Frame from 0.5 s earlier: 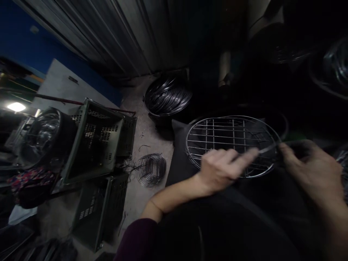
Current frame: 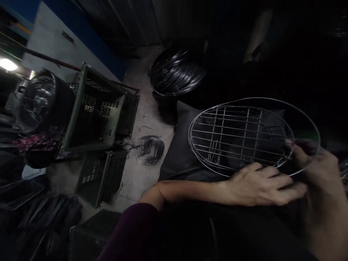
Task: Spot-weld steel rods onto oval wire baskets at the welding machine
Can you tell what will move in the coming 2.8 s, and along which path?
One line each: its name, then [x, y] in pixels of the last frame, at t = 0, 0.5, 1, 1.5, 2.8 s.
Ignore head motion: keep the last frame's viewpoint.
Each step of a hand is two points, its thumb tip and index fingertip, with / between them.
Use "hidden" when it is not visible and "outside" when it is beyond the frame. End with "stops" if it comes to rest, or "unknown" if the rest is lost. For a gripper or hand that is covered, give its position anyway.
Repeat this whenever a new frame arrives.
oval wire ring: [256, 138] [243, 140] [240, 136] stops
left hand: [288, 184]/[296, 184] [182, 131]/[185, 126] [190, 119]/[191, 113] [192, 122]/[196, 116] [195, 119]/[198, 113]

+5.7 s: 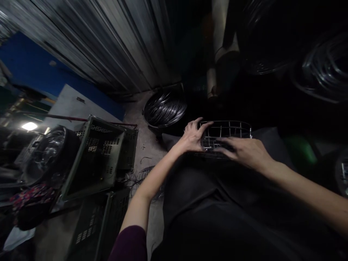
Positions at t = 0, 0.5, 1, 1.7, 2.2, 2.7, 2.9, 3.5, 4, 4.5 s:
oval wire basket: [226, 136] [224, 115] [227, 110] [226, 108] [221, 104] [218, 103] [218, 103] [214, 97] [214, 99] [219, 137]
short steel rod: hidden [216, 114] [219, 108] [217, 102] hidden hidden hidden hidden hidden hidden
left hand: [208, 151]/[211, 123] [205, 136]/[209, 110] [211, 133]/[213, 106] [207, 125]/[210, 100] [205, 113]/[207, 88] [200, 119]/[190, 84] [202, 119]/[190, 83] [199, 111]/[187, 77] [194, 109]/[179, 87] [201, 141]/[200, 122]
right hand: [216, 146]/[216, 138] [224, 127]/[215, 124] [227, 121]/[217, 120] [220, 115]/[215, 111] [218, 104]/[215, 101] [237, 101]/[237, 102] [241, 101]/[238, 100] [236, 92]/[233, 91] [271, 98]/[258, 106] [280, 145]/[271, 143]

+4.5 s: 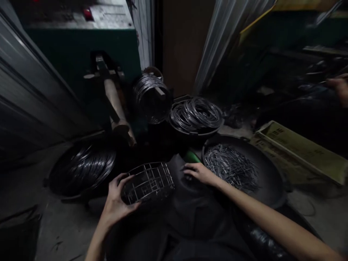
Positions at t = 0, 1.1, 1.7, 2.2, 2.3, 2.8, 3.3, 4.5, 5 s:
oval wire basket: [148, 183] [144, 168] [143, 166] [143, 163] [142, 159] [141, 161] [138, 156] [133, 147] [130, 161]
short steel rod: hidden hidden [137, 164] [135, 163] [135, 158] [135, 155] hidden hidden hidden
left hand: [134, 197]/[126, 177] [136, 190]/[131, 162] [139, 185]/[131, 162] [140, 183]/[130, 158] [138, 179]/[130, 155] [134, 176]/[127, 153] [132, 166]/[124, 146] [127, 165]/[97, 152] [124, 180]/[94, 166]

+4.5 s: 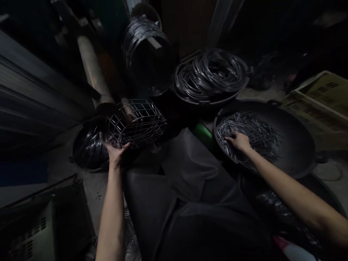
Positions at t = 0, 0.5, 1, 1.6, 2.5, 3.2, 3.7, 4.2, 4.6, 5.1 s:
oval wire basket: [136, 124] [134, 138] [149, 147] [145, 147] [140, 140] [139, 136] [133, 131] [135, 141] [138, 150] [137, 141]
short steel rod: hidden hidden hidden [144, 144] [136, 136] [131, 132] hidden hidden hidden hidden
short steel rod: hidden hidden hidden hidden hidden hidden hidden [173, 140] [142, 145] [139, 134]
left hand: [132, 143]/[102, 132] [131, 156]/[100, 145] [151, 163]/[131, 140] [149, 164]/[136, 143] [142, 152]/[130, 133] [138, 141]/[124, 124] [132, 143]/[107, 122] [136, 158]/[105, 139] [145, 165]/[133, 140] [144, 155]/[133, 132]

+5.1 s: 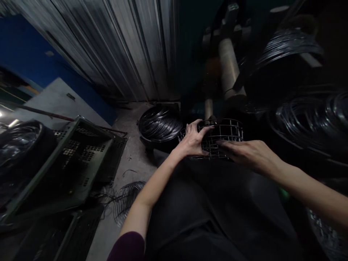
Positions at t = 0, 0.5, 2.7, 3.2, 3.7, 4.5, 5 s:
oval wire basket: [212, 138] [213, 139] [207, 122] [206, 135] [218, 152] [220, 145] [221, 137]
short steel rod: hidden hidden hidden hidden [270, 193] [217, 142] [219, 133]
left hand: [208, 154]/[214, 128] [208, 152]/[211, 126] [194, 136]/[182, 110] [192, 146]/[177, 117] [207, 165]/[206, 134] [206, 158]/[208, 134] [207, 150]/[210, 126]
right hand: [226, 147]/[216, 143] [228, 146]/[216, 141] outside outside [265, 190]/[262, 190] [227, 153]/[214, 149] [226, 145]/[216, 142]

